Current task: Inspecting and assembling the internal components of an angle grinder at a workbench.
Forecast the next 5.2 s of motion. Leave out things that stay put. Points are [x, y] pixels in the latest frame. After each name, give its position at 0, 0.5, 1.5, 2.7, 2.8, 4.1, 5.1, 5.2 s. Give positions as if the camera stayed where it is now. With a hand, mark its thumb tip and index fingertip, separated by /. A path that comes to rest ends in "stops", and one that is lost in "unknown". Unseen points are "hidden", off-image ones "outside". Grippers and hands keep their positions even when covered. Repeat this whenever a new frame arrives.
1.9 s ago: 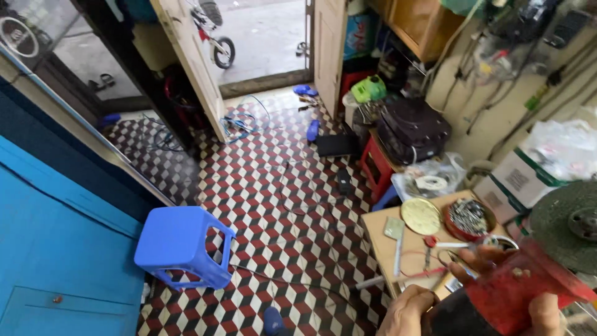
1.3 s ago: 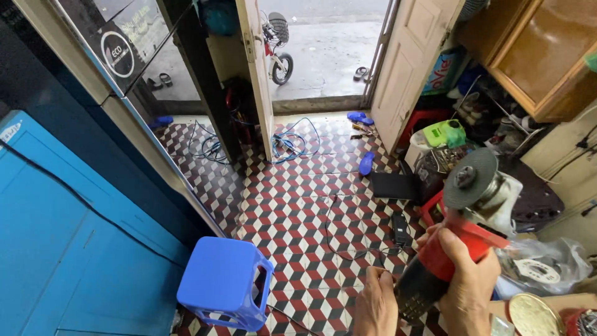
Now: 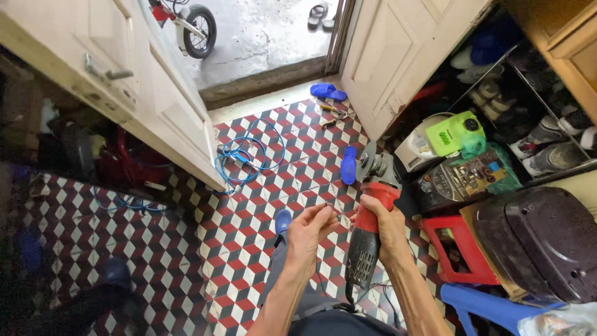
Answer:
red and black angle grinder: [369, 219] [352, 167] [352, 160] [351, 163] [351, 163] [349, 167] stops
small thin metal part: [338, 212] [332, 150] [337, 143] [337, 147] [336, 147] [330, 145] stops
left hand: [326, 208]/[328, 205] [324, 150]/[330, 152] [330, 140]/[336, 146] [331, 146]/[335, 152] [330, 146]/[334, 153] [325, 146]/[327, 154] stops
right hand: [366, 197]/[362, 200] [348, 148]/[345, 154] [346, 141]/[345, 146] [343, 145]/[339, 151] [343, 145]/[337, 150] [338, 153]/[340, 154] stops

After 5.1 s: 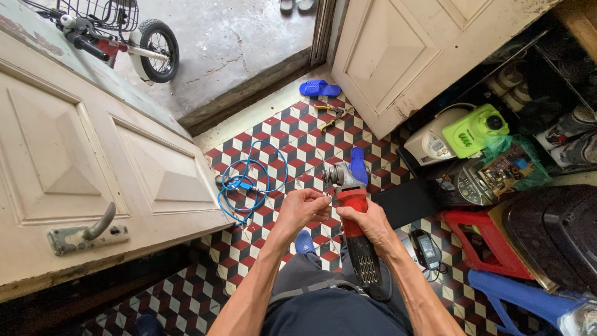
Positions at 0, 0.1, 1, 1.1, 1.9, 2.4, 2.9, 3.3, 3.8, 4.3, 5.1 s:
red and black angle grinder: [354, 221] [354, 221] [354, 221] [354, 221] [355, 223] [357, 224] [358, 224] [357, 225] [358, 226] [359, 226] [380, 223]
right hand: [340, 210]/[343, 203] [340, 210]/[343, 203] [340, 210]/[343, 203] [340, 210]/[343, 203] [341, 211]/[344, 204] [342, 213]/[346, 206] [344, 213]/[347, 206] [343, 214]/[347, 206] [342, 214]/[347, 207] [343, 216]/[348, 207] [373, 208]/[370, 206]

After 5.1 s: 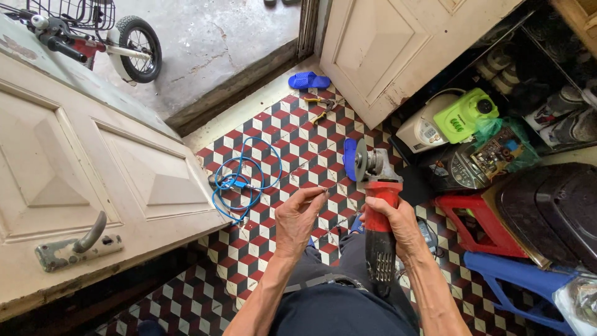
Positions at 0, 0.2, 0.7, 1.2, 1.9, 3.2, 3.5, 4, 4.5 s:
small thin metal part: [327, 189] [328, 189] [321, 178] [320, 178] [330, 182] [345, 192] stops
left hand: [324, 199]/[325, 193] [327, 197]/[325, 193] [319, 184]/[327, 181] [317, 184]/[321, 180] [324, 188]/[328, 181] [340, 195]/[343, 197] stops
right hand: [371, 200]/[368, 199] [371, 201]/[368, 199] [372, 204]/[369, 201] [371, 205]/[368, 200] [368, 203]/[365, 201] [357, 206]/[357, 202] stops

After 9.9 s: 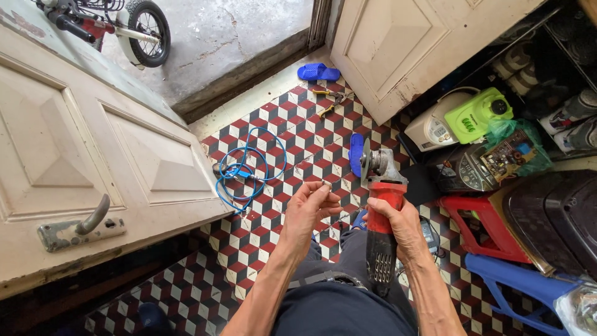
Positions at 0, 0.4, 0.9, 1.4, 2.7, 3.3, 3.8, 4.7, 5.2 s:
small thin metal part: [327, 184] [341, 180] [349, 185] [349, 184] [347, 183] [348, 183] [348, 184] [334, 184] [337, 184]
left hand: [325, 187]/[330, 189] [337, 184]/[340, 185] [346, 187]/[345, 187] [348, 186]/[345, 187] [346, 185]/[343, 187] [345, 187]/[343, 186] [347, 187]/[344, 186] [332, 188]/[340, 189] [332, 189]/[341, 188]
right hand: [373, 201]/[374, 196] [367, 201]/[367, 195] [362, 199]/[365, 192] [361, 199]/[364, 192] [358, 200]/[362, 191] [358, 199]/[362, 191] [359, 199]/[362, 192] [374, 202]/[376, 197] [375, 203]/[375, 198]

